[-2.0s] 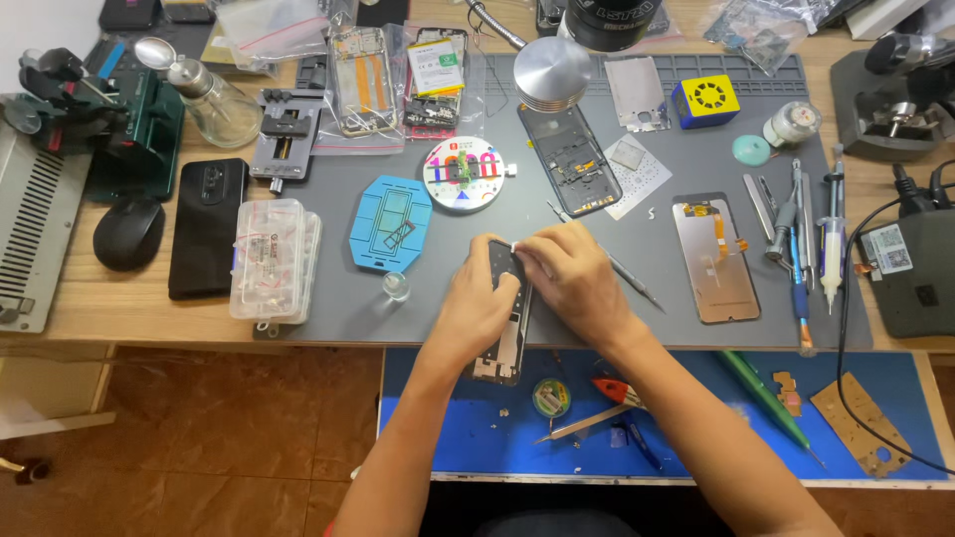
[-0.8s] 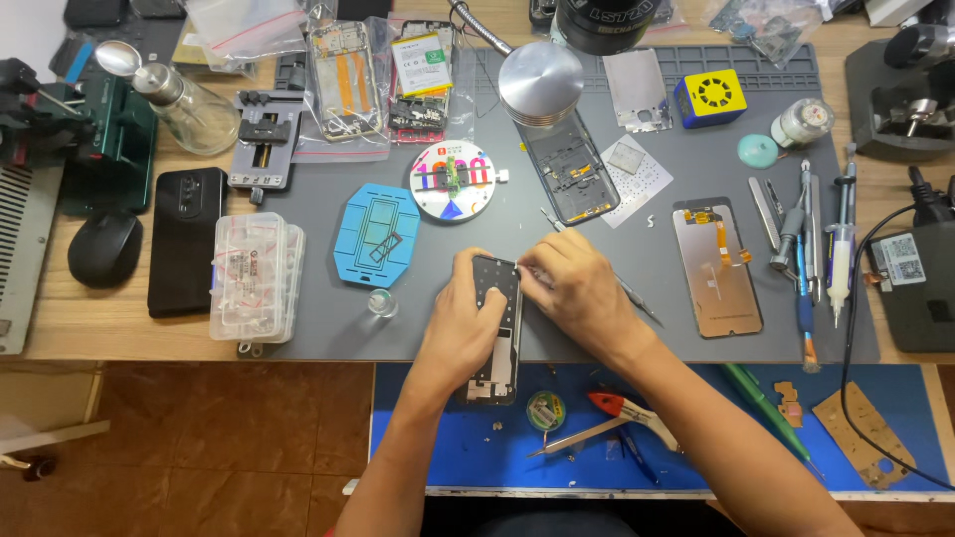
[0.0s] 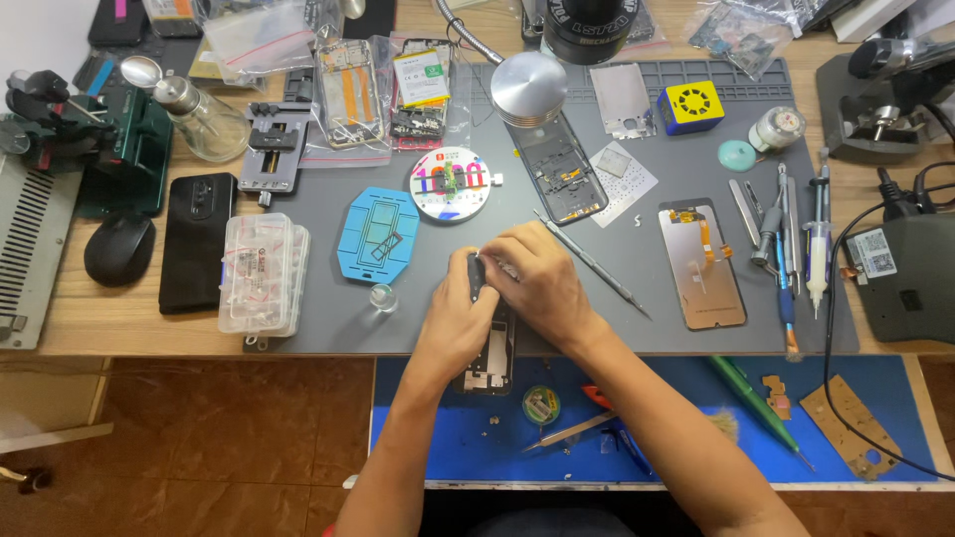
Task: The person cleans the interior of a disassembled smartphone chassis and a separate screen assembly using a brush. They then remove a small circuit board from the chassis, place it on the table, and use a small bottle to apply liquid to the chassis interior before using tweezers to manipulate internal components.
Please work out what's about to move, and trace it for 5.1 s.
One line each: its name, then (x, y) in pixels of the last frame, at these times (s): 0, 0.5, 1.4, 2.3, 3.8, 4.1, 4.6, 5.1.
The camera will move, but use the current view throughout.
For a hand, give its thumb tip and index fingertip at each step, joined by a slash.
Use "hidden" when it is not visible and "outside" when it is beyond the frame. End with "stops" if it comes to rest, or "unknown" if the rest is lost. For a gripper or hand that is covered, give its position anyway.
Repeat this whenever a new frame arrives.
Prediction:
black phone chassis: (492, 324) (488, 324) (491, 323) (490, 325) (486, 374) (514, 383) (501, 380) (479, 371)
paintbrush with red-tipped handle: (601, 400) (601, 400) (601, 400) (601, 400) (676, 420) (667, 451) (665, 437) (652, 425)
crumpled white tissue: (480, 255) (502, 261) (495, 259) (513, 288) (592, 428) stops
left hand: (485, 290)/(483, 255) (484, 287)/(483, 256) (484, 288)/(481, 257) (480, 296)/(479, 260) (489, 338)/(492, 286) (529, 387)/(540, 334) (506, 388)/(514, 340) (471, 361)/(467, 316)
right hand: (488, 253)/(486, 252) (506, 258)/(509, 259) (496, 257)/(499, 258) (518, 294)/(516, 293) (655, 420)/(669, 413) (631, 445)/(668, 417) (621, 405)/(643, 385) (599, 395)/(608, 365)

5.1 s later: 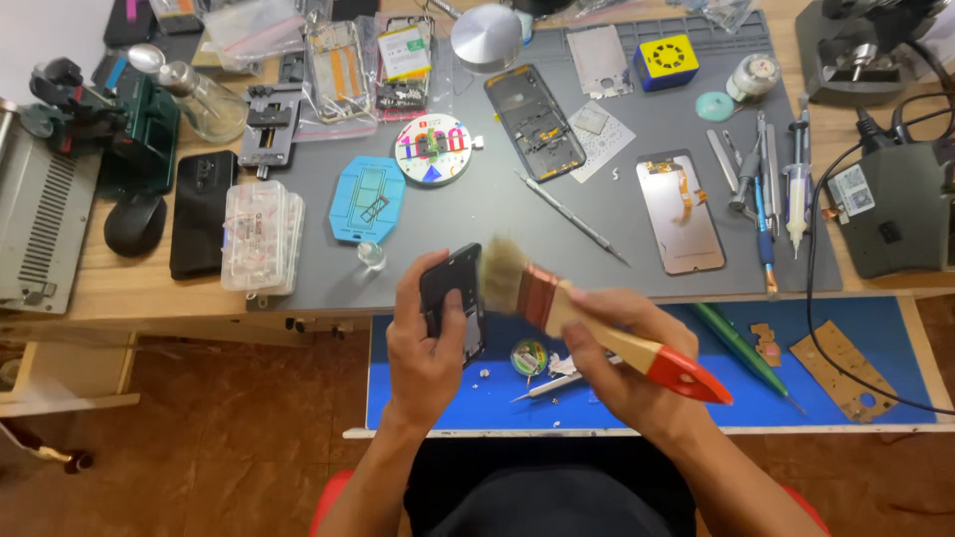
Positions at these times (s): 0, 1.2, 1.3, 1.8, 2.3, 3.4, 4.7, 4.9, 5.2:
black phone chassis: (455, 306) (350, 284) (352, 277) (407, 220) (427, 222) (357, 245) (330, 274) (362, 270) (384, 273)
paintbrush with red-tipped handle: (594, 321) (527, 366) (502, 282) (546, 342) (586, 275) (444, 387) (525, 402) (494, 412) (664, 415)
left hand: (448, 298)/(442, 254) (328, 281)/(282, 248) (332, 273)/(284, 244) (383, 193)/(353, 161) (409, 191)/(369, 172) (338, 223)/(276, 218) (319, 250)/(267, 244) (362, 247)/(311, 238) (393, 246)/(355, 220)
right hand: (567, 322)/(573, 291) (535, 375)/(496, 358) (527, 293)/(478, 275) (565, 358)/(520, 339) (562, 277)/(557, 262) (433, 401)/(426, 407) (545, 407)/(508, 385) (490, 425)/(477, 404) (648, 420)/(641, 419)

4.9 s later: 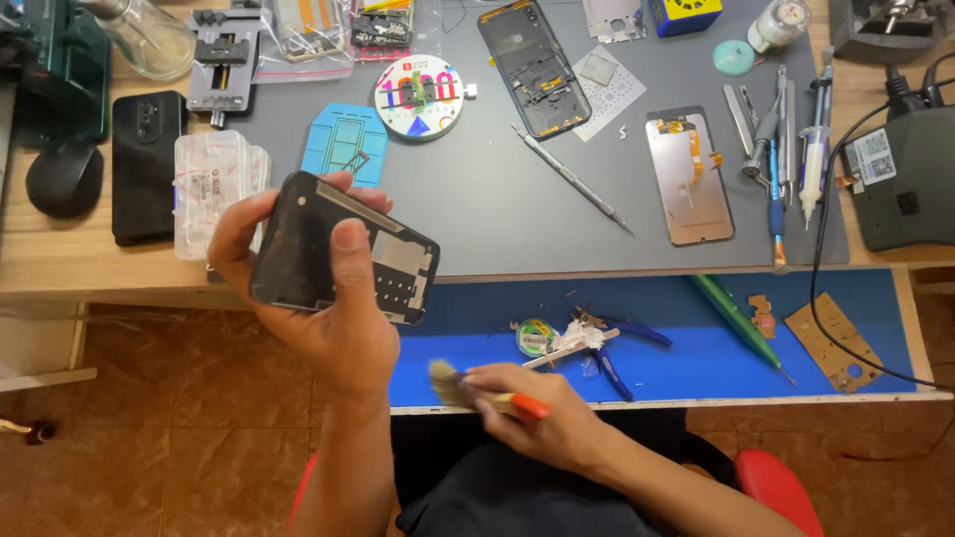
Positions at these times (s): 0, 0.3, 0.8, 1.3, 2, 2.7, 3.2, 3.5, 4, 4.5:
black phone chassis: (345, 251) (370, 251) (427, 256) (409, 246) (415, 257) (411, 311) (404, 327) (403, 308) (437, 292) (452, 264)
paintbrush with red-tipped handle: (489, 395) (671, 399) (617, 367) (673, 379) (690, 388) stops
thin red and silver hand tools: (567, 351) (567, 351) (567, 351) (567, 351) (567, 351) (567, 351) (526, 312) (619, 330) (600, 332) (671, 351)
left hand: (344, 223)/(278, 211) (380, 219)/(332, 186) (446, 226)/(404, 189) (399, 208)/(348, 167) (409, 222)/(374, 184) (412, 278)/(371, 237) (402, 293)/(357, 256) (391, 277)/(350, 241) (430, 265)/(389, 221) (444, 237)/(406, 194)
right hand: (483, 406)/(469, 384) (651, 402)/(643, 401) (606, 371)/(560, 359) (638, 384)/(627, 359) (544, 317)/(563, 291) (549, 441)/(563, 447) (526, 314)/(535, 315) (657, 335)/(658, 327) (657, 367)/(662, 345) (656, 392)/(663, 366)

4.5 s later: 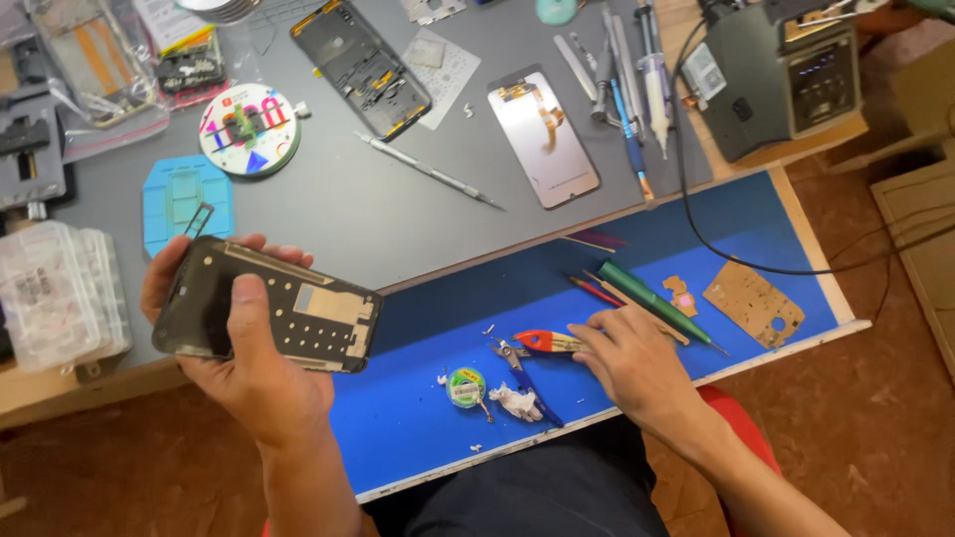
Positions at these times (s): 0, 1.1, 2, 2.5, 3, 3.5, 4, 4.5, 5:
black phone chassis: (269, 306) (333, 244) (343, 253) (354, 256) stops
white and yellow phone battery: (170, 18) (170, 18) outside outside (122, 28) (114, 56) stops
phone frame with circuit board: (189, 60) (189, 60) (189, 60) (189, 60) (189, 60) (174, 18) (195, 26) (183, 17) (169, 5)
left hand: (245, 282)/(183, 251) (295, 236)/(216, 201) outside outside (151, 50)/outside (197, 23)/(156, 37) (247, 45)/(163, 17) (226, 29)/(151, 18) (212, 22)/(146, 12)
right hand: (575, 352)/(575, 325) (395, 306)/(374, 195) (381, 288)/(362, 206) (383, 296)/(373, 216) (381, 296)/(372, 213) (377, 296)/(371, 210) (380, 293)/(375, 208) (277, 132)/(264, 112) (208, 7)/(218, 12)

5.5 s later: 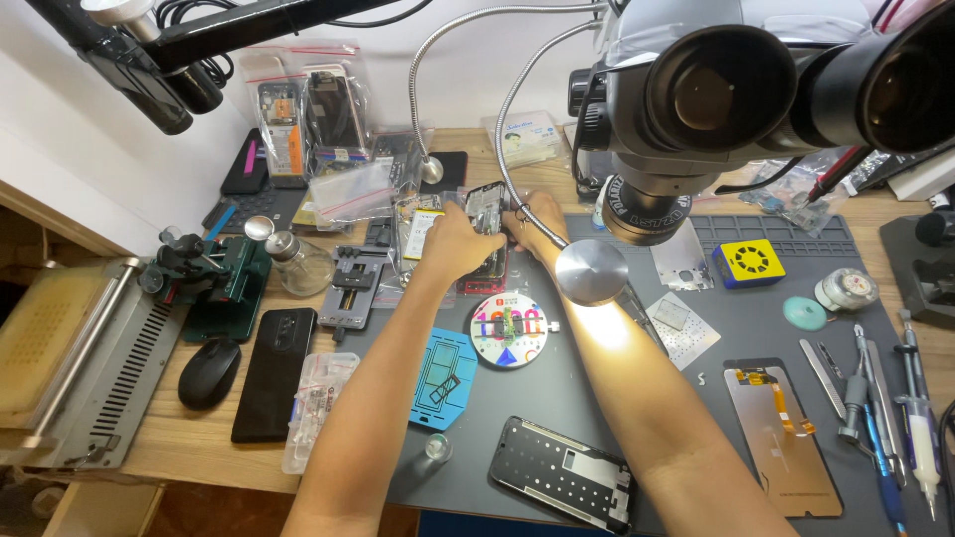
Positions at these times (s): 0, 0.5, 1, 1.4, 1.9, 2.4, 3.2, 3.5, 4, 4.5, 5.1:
copper-backed screen assembly: hidden hidden (522, 231) (535, 233) (573, 327) (616, 532) outside outside outside outside outside
phone frame with circuit board: (483, 224) (487, 220) (490, 222) (488, 219) (503, 235) (497, 260) stops
left hand: (505, 238)/(460, 222) (512, 237)/(464, 212) (507, 235)/(467, 210) (509, 233)/(473, 214) (531, 243)/(473, 206) outside/(619, 491) outside/(608, 520) outside/(620, 517) outside outside outside
right hand: (508, 219)/(513, 223) (516, 211)/(513, 212) (525, 216)/(530, 213) (546, 211)/(554, 206) (579, 301)/(576, 280) (648, 512)/(626, 466) outside outside outside outside outside

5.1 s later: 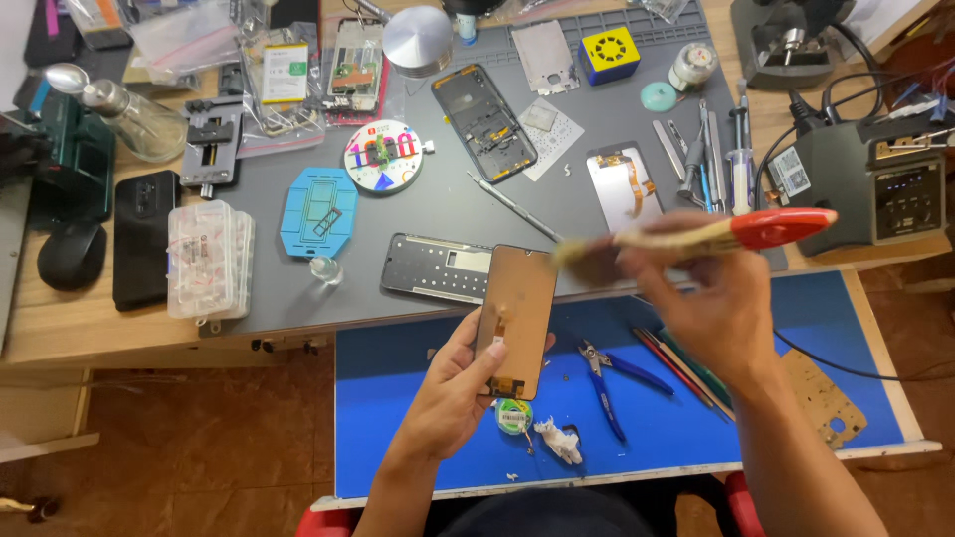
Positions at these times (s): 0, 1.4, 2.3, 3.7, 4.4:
paintbrush with red-tipped handle: (689, 243) (618, 287) (574, 258) (568, 347) (668, 275)
copper-backed screen assembly: (515, 322) (496, 374) (496, 374) (404, 275) (444, 313)
left hand: (502, 344)/(513, 300) (471, 387)/(497, 343) (479, 385)/(500, 355) (437, 294)/(379, 240) (440, 306)/(450, 261)
right hand: (629, 263)/(644, 230) (585, 317)/(569, 291) (564, 267)/(538, 271) (528, 331)/(512, 301) (617, 280)/(622, 245)

